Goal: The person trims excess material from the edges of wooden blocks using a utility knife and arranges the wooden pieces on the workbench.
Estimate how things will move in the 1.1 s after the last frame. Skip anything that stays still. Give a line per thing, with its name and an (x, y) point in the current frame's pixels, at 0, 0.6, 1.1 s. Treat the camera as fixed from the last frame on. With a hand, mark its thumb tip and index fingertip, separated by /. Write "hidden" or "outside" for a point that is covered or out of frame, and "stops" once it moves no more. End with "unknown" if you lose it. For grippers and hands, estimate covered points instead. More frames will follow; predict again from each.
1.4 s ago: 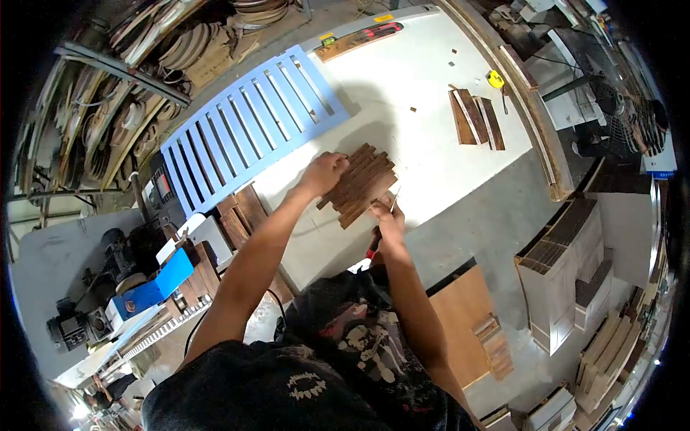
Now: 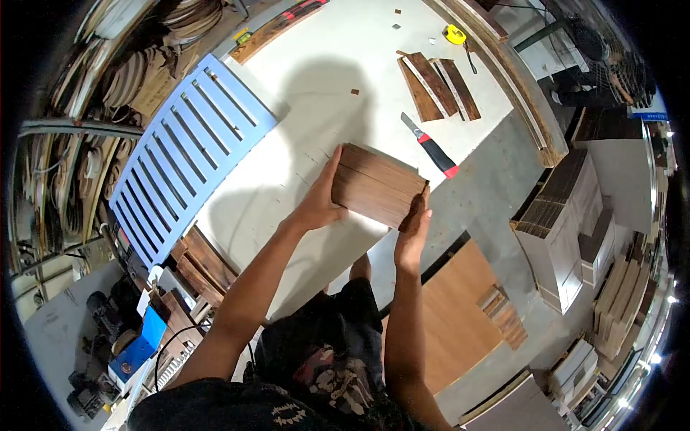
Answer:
left hand: (343, 208)/(339, 144) (362, 213)/(335, 155) (172, 270)/(153, 253)
right hand: (433, 209)/(426, 184) (423, 205)/(418, 187) (489, 215)/(488, 188)

